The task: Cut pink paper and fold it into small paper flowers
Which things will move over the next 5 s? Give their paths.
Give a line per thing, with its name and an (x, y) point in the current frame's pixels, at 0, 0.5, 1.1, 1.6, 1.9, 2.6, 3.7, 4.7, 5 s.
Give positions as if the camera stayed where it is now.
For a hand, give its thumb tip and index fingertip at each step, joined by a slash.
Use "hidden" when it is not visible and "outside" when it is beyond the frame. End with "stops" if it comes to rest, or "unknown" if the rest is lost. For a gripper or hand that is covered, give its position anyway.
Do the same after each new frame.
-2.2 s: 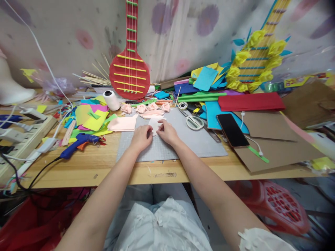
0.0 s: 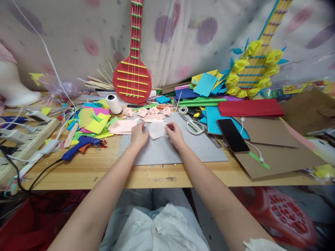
small pale pink paper square: (157, 130) (158, 132) (154, 130) (150, 133) (151, 128) (158, 133) (155, 132) stops
left hand: (147, 131)/(147, 124) (155, 123)/(156, 121) (148, 131)/(148, 125) (142, 135)/(144, 128) (142, 133)/(141, 131) (146, 143)/(155, 132) (146, 141)/(153, 132) (146, 141)/(154, 135) (146, 142)/(154, 136)
right hand: (165, 128)/(166, 126) (169, 128)/(169, 125) (155, 137)/(158, 128) (162, 135)/(156, 132) (161, 134)/(160, 120) (163, 136)/(157, 135) (158, 139)/(156, 139) (158, 136)/(158, 133) (158, 136)/(160, 135)

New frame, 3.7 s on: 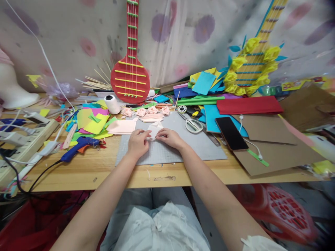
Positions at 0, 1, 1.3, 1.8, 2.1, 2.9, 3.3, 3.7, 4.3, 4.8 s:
left hand: (145, 141)/(152, 132) (145, 141)/(153, 134) (145, 141)/(153, 136) (148, 141)/(156, 139) (147, 141)/(156, 139) (149, 142)/(157, 139) (146, 140)/(151, 141) (143, 141)/(150, 129) stops
right hand: (156, 139)/(155, 138) (157, 135)/(157, 132) (157, 135)/(159, 135) (157, 135)/(157, 135) (156, 136)/(157, 135) (158, 135)/(158, 131) (158, 135)/(158, 131) (161, 133)/(159, 130) (156, 138)/(154, 130) (155, 138)/(151, 131)

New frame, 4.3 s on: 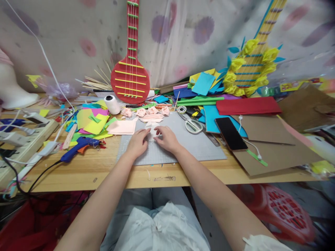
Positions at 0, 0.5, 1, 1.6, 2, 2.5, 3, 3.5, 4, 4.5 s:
left hand: (145, 140)/(151, 130) (144, 139)/(150, 129) (148, 139)/(151, 130) (151, 137)/(152, 129) (150, 138)/(152, 131) (152, 138)/(153, 138) (155, 141)/(153, 137) (158, 144)/(153, 138) (150, 139)/(153, 138) (141, 138)/(150, 132)

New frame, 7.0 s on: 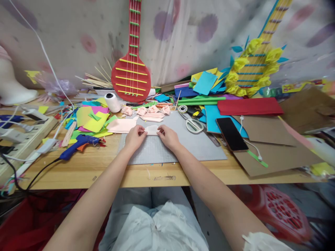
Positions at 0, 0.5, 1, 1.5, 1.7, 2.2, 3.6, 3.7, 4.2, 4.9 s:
left hand: (146, 133)/(144, 131) (147, 133)/(144, 129) (146, 134)/(144, 130) (147, 134)/(147, 134) (147, 134)/(149, 134) (149, 134)/(148, 134) (155, 129)/(160, 126) (154, 129)/(159, 127) (145, 124)/(146, 125) (148, 138)/(147, 131)
right hand: (158, 133)/(157, 130) (158, 134)/(157, 129) (159, 134)/(158, 132) (158, 133)/(157, 132) (158, 132)/(156, 133) (158, 134)/(157, 131) (170, 127)/(170, 124) (170, 127)/(170, 123) (170, 127)/(171, 123) (159, 134)/(153, 127)

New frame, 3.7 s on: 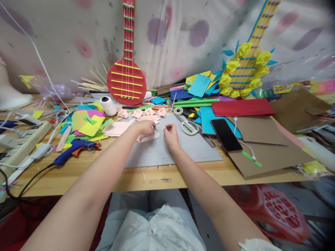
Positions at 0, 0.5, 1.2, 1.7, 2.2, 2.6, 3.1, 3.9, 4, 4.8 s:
small pale pink paper square: (149, 137) (142, 133) (146, 133) (148, 135) stops
left hand: (150, 132)/(155, 129) (141, 127)/(142, 127) (144, 140)/(144, 133) (142, 139)/(145, 135) (141, 139)/(143, 133) (141, 138)/(141, 130) (142, 137)/(139, 129) (142, 138)/(144, 138) (144, 138)/(144, 137) (136, 139)/(142, 135)
right hand: (166, 129)/(166, 126) (166, 129)/(167, 126) (155, 137)/(149, 129) (156, 138)/(152, 129) (154, 138)/(152, 130) (153, 136)/(154, 129) (153, 136)/(154, 129) (151, 136)/(152, 135) (149, 137)/(152, 136) (158, 137)/(154, 134)

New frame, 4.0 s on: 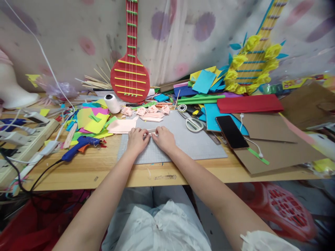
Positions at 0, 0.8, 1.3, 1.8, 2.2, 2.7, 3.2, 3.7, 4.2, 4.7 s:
left hand: (148, 135)/(148, 135) (140, 136)/(146, 133) (146, 128)/(148, 127) (149, 132)/(150, 131) (149, 136)/(153, 135) (151, 136)/(150, 132) (150, 128)/(147, 126) (153, 127)/(152, 129) (153, 128)/(152, 130) (153, 131)/(152, 131)
right hand: (153, 134)/(156, 133) (162, 134)/(158, 131) (159, 135)/(155, 135) (159, 135)/(156, 134) (156, 135)/(154, 131) (155, 135)/(153, 131) (155, 133)/(157, 129) (153, 131)/(156, 128) (155, 130)/(156, 130) (152, 131)/(152, 134)

